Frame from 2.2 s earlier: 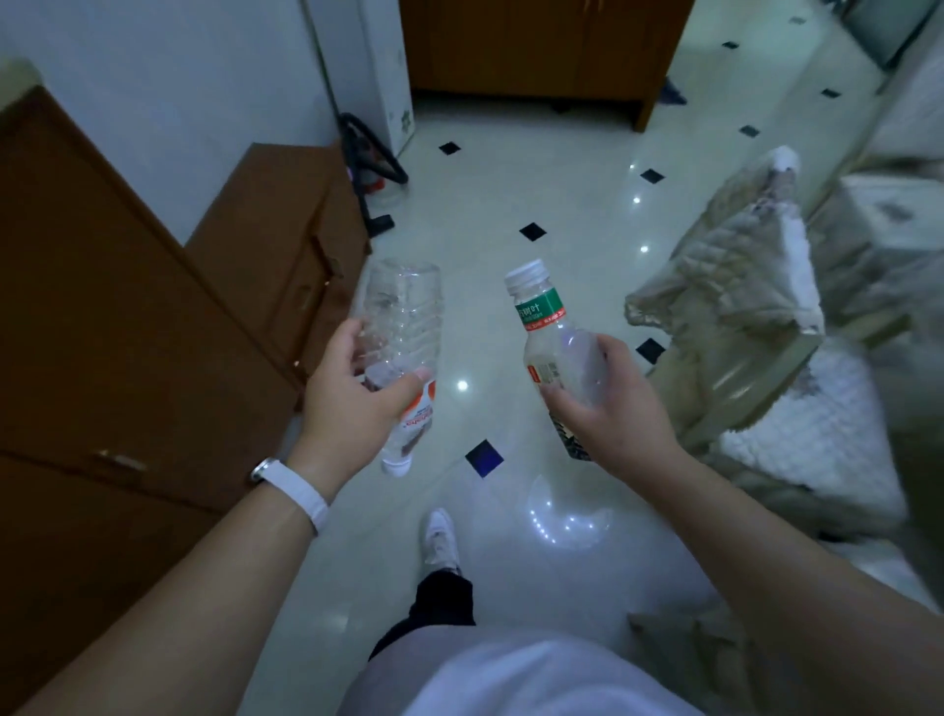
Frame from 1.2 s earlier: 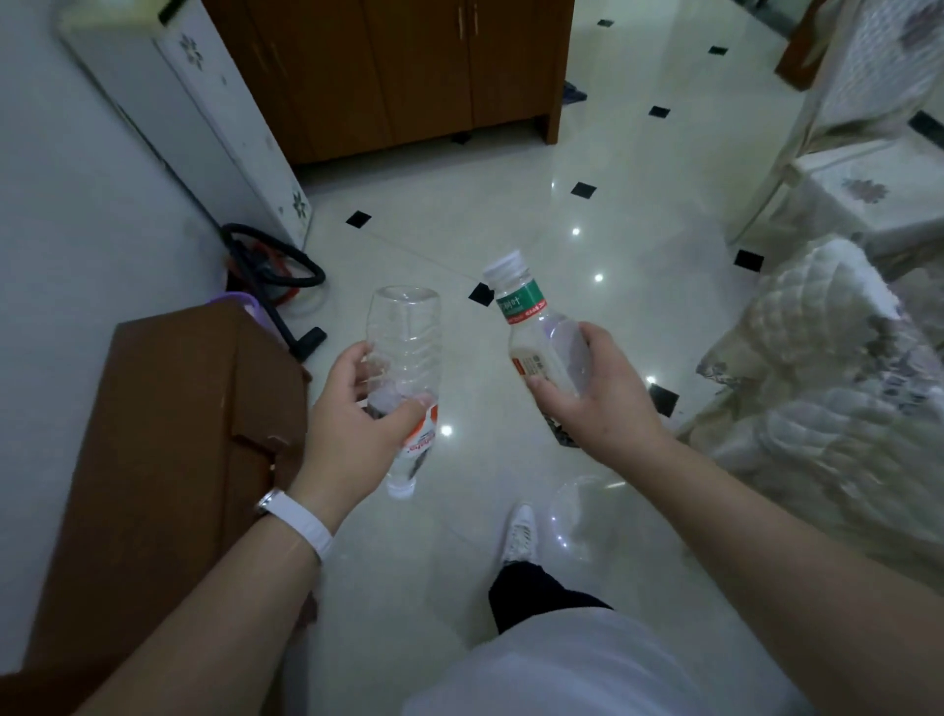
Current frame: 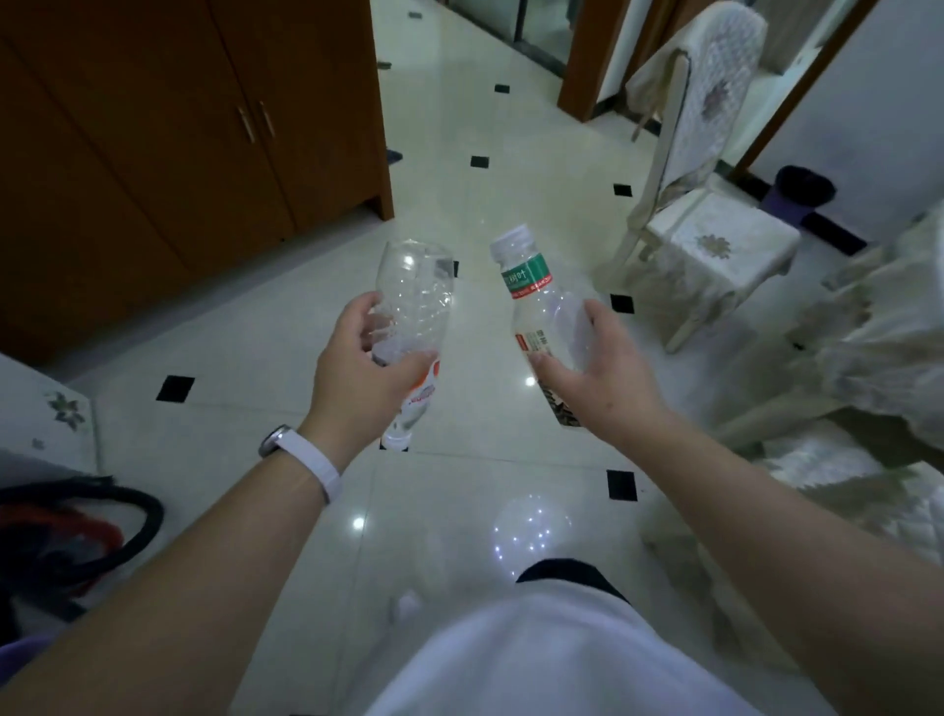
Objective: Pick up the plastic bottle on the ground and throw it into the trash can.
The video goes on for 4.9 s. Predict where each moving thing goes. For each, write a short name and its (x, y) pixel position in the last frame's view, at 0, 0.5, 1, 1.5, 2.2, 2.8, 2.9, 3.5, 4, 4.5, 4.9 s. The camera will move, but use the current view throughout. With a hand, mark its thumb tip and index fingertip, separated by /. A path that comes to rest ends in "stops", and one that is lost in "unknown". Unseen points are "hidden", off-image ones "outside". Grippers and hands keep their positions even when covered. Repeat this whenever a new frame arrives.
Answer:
clear ribbed plastic bottle with red and white label: (411, 334) (432, 222) (490, 119) (487, 48) (535, 15) outside outside outside outside outside outside
plastic bottle with green neck label and white cap: (547, 325) (531, 233) (574, 134) (555, 58) (587, 22) outside outside outside outside outside outside
left hand: (432, 349)/(389, 294) (448, 221)/(421, 182) (505, 117)/(490, 80) (492, 53)/(485, 15) (537, 16)/outside outside outside outside outside outside outside
right hand: (536, 352)/(564, 327) (517, 228)/(541, 211) (565, 120)/(584, 109) (543, 46)/(561, 38) (577, 9)/(592, 11) outside outside outside outside outside outside

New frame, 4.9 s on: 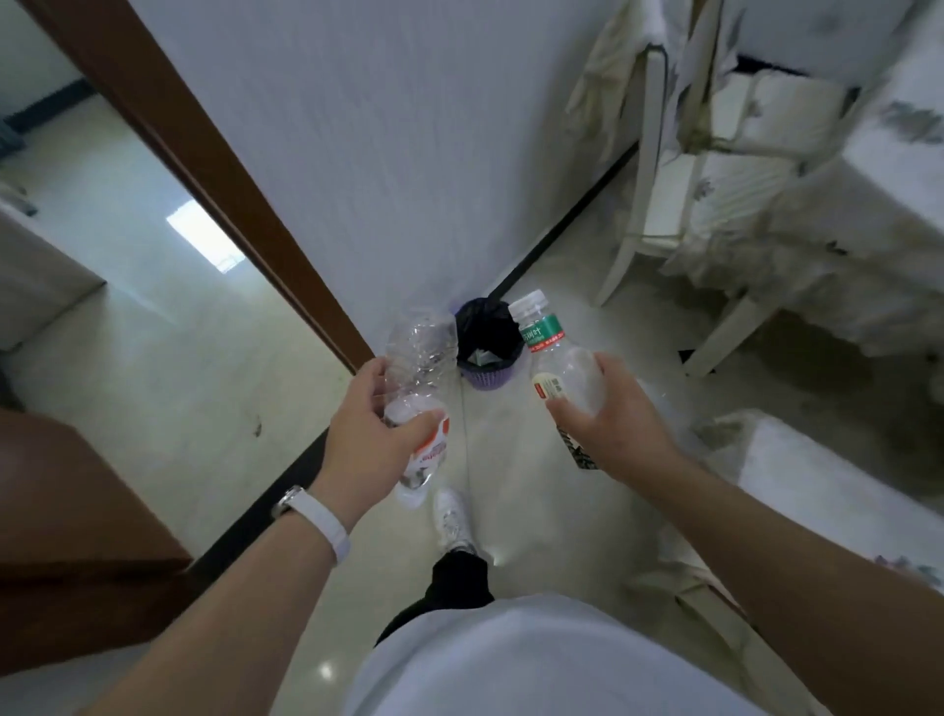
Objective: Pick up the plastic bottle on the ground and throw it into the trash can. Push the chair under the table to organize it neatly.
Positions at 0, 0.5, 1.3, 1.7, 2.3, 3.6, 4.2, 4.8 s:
clear ribbed plastic bottle with red and white label: (419, 397) (399, 249) (462, 218) (466, 281) (473, 325) (477, 341) (477, 341) hidden
plastic bottle with green neck label and white cap: (563, 379) (507, 227) (523, 192) (504, 262) (495, 316) (462, 181) hidden hidden
left hand: (437, 413)/(403, 364) (411, 255)/(388, 220) (472, 216)/(456, 193) (474, 280)/(460, 264) (480, 325)/(467, 315) (486, 136)/(496, 131) (597, 57)/(605, 50) outside
right hand: (548, 395)/(575, 365) (502, 250)/(538, 229) (512, 193)/(531, 188) (496, 269)/(512, 256) (494, 324)/(508, 314) (534, 140)/(559, 141) (651, 71)/(668, 74) (706, 3)/(717, 9)

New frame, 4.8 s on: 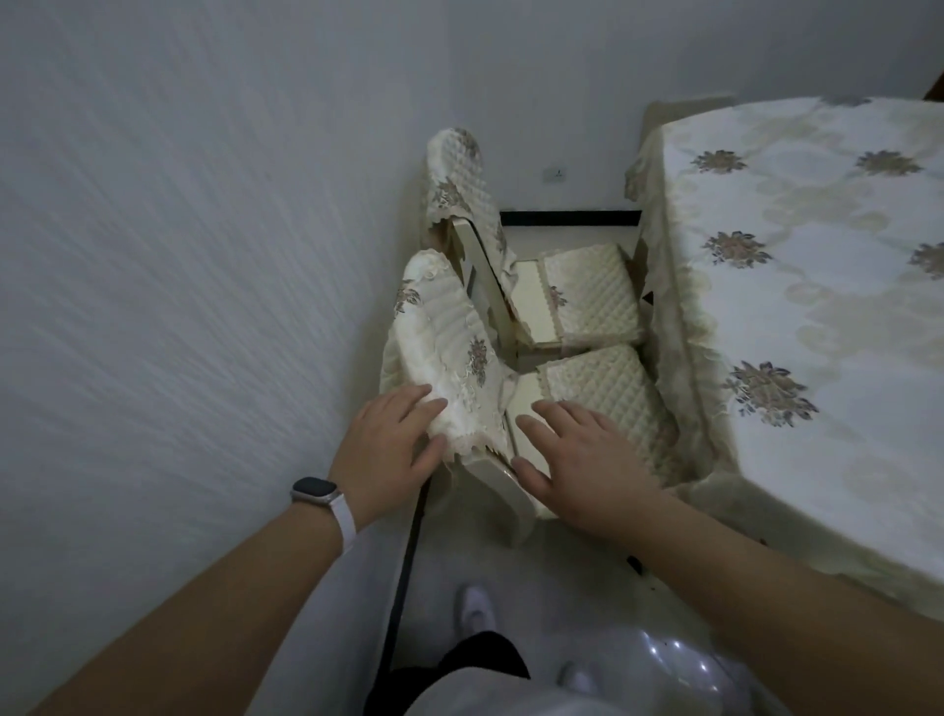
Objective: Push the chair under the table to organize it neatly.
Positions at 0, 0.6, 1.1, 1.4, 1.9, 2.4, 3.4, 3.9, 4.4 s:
white dining chair with quilted floral cover: (504, 402) (504, 402) (518, 402) (521, 396) (548, 395) (591, 399) (628, 381) (629, 367) (624, 356)
left hand: (439, 436)/(437, 406) (418, 362)/(429, 337) (420, 348)/(428, 329) (436, 348)/(446, 327) (490, 350)/(495, 334) (558, 334)/(556, 323) (628, 291)/(628, 285) (616, 246)/(622, 253) (609, 243)/(619, 248)
right hand: (520, 460)/(530, 430) (430, 385)/(450, 375) (412, 383)/(437, 366) (427, 375)/(451, 362) (486, 378)/(509, 365) (557, 361)/(581, 354) (633, 314)/(655, 322) (627, 282)/(659, 305) (625, 282)/(654, 313)

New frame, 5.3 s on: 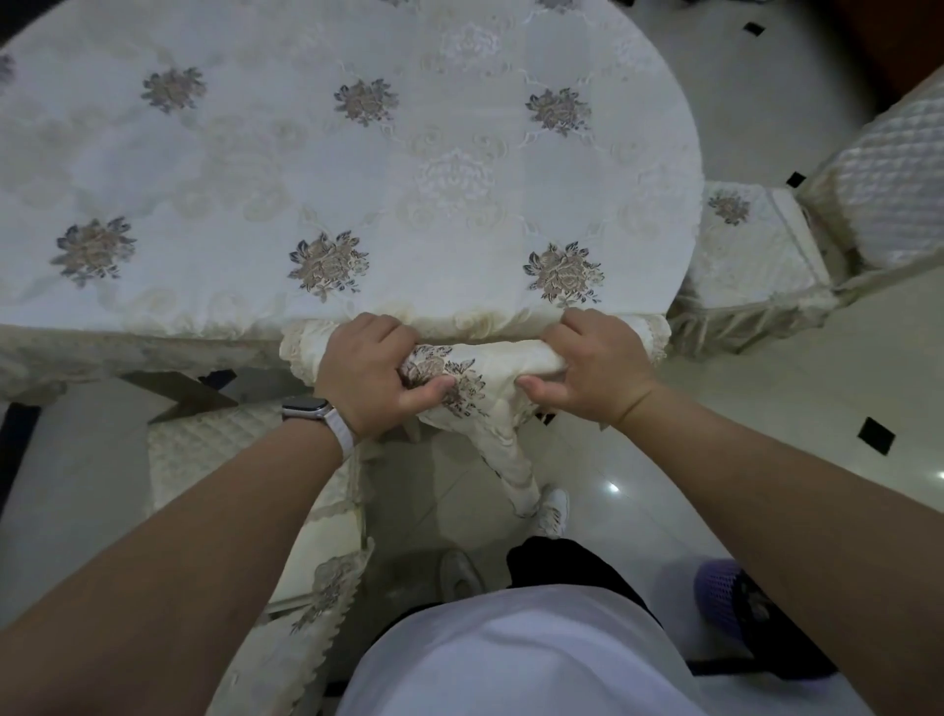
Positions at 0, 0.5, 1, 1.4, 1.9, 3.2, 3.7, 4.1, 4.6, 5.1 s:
white dining chair with quilted floral cover: (479, 381) (499, 354) (164, 583) stops
white dining chair with quilted floral cover: (273, 554) (273, 554) (273, 554) (273, 554) (273, 554) outside outside outside outside outside
left hand: (448, 363)/(406, 348) (448, 348)/(408, 330) (430, 392)/(403, 359) (327, 558)/(274, 541) outside outside outside outside outside outside
right hand: (518, 363)/(554, 343) (519, 357)/(540, 330) (491, 385)/(472, 340) (417, 482)/(379, 435) outside/(224, 668) outside outside outside outside outside

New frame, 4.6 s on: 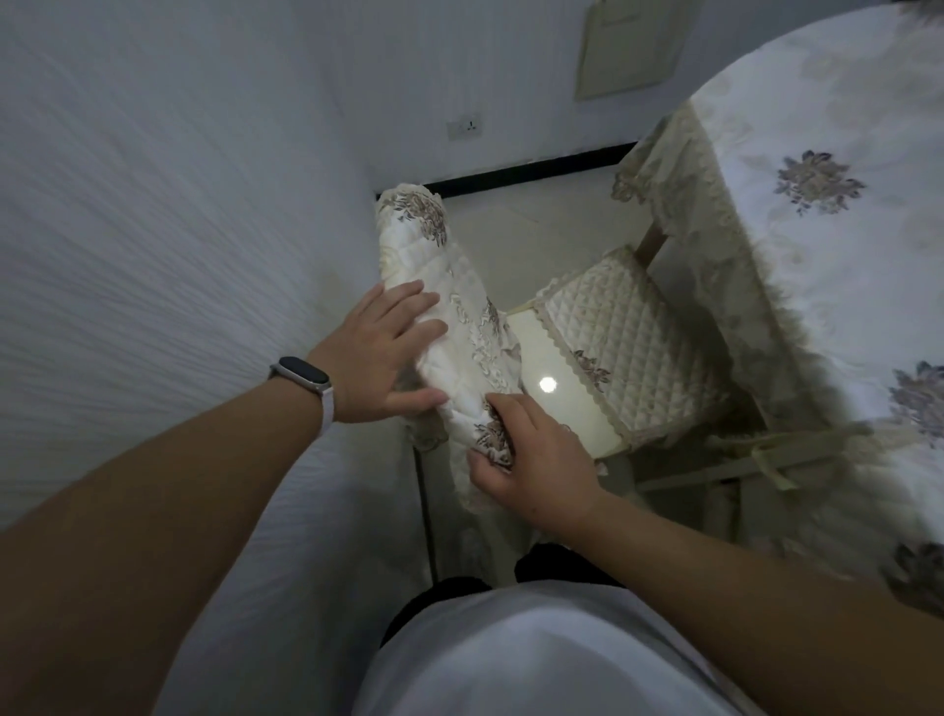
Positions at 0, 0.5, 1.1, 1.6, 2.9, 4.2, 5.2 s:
white dining chair with quilted floral cover: (494, 354) (471, 368) (483, 366) (482, 374) (510, 332) (575, 279) (621, 270)
left hand: (445, 388)/(437, 326) (382, 412)/(374, 346) (409, 402)/(387, 354) (391, 387)/(374, 344) (475, 336)/(463, 299) (584, 249)/(590, 215) (619, 162)/(627, 165)
right hand: (469, 455)/(486, 398) (399, 479)/(419, 423) (417, 472)/(436, 414) (392, 468)/(411, 424) (480, 418)/(482, 351) (612, 323)/(624, 279) (624, 199)/(653, 223)

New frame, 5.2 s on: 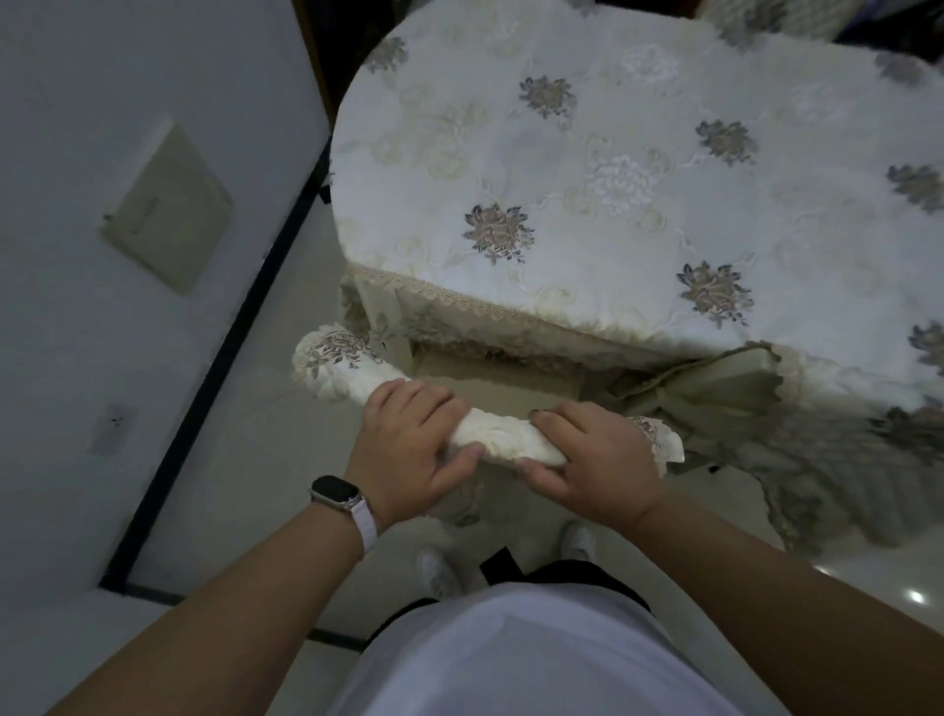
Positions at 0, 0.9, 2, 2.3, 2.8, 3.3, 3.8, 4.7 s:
white dining chair with quilted floral cover: (841, 435) (841, 435) (841, 435) (841, 435) (841, 435) (841, 435) (941, 434) (929, 438)
white dining chair with quilted floral cover: (484, 421) (488, 369) (473, 351) stops
left hand: (476, 432)/(461, 410) (481, 334)/(456, 313) (562, 361)/(563, 331) (640, 389)/(646, 352) (897, 459)/(879, 414) outside outside/(933, 389) outside/(903, 389)
right hand: (519, 451)/(537, 422) (542, 343)/(562, 330) (605, 374)/(630, 343) (707, 419)/(739, 393) outside outside outside outside

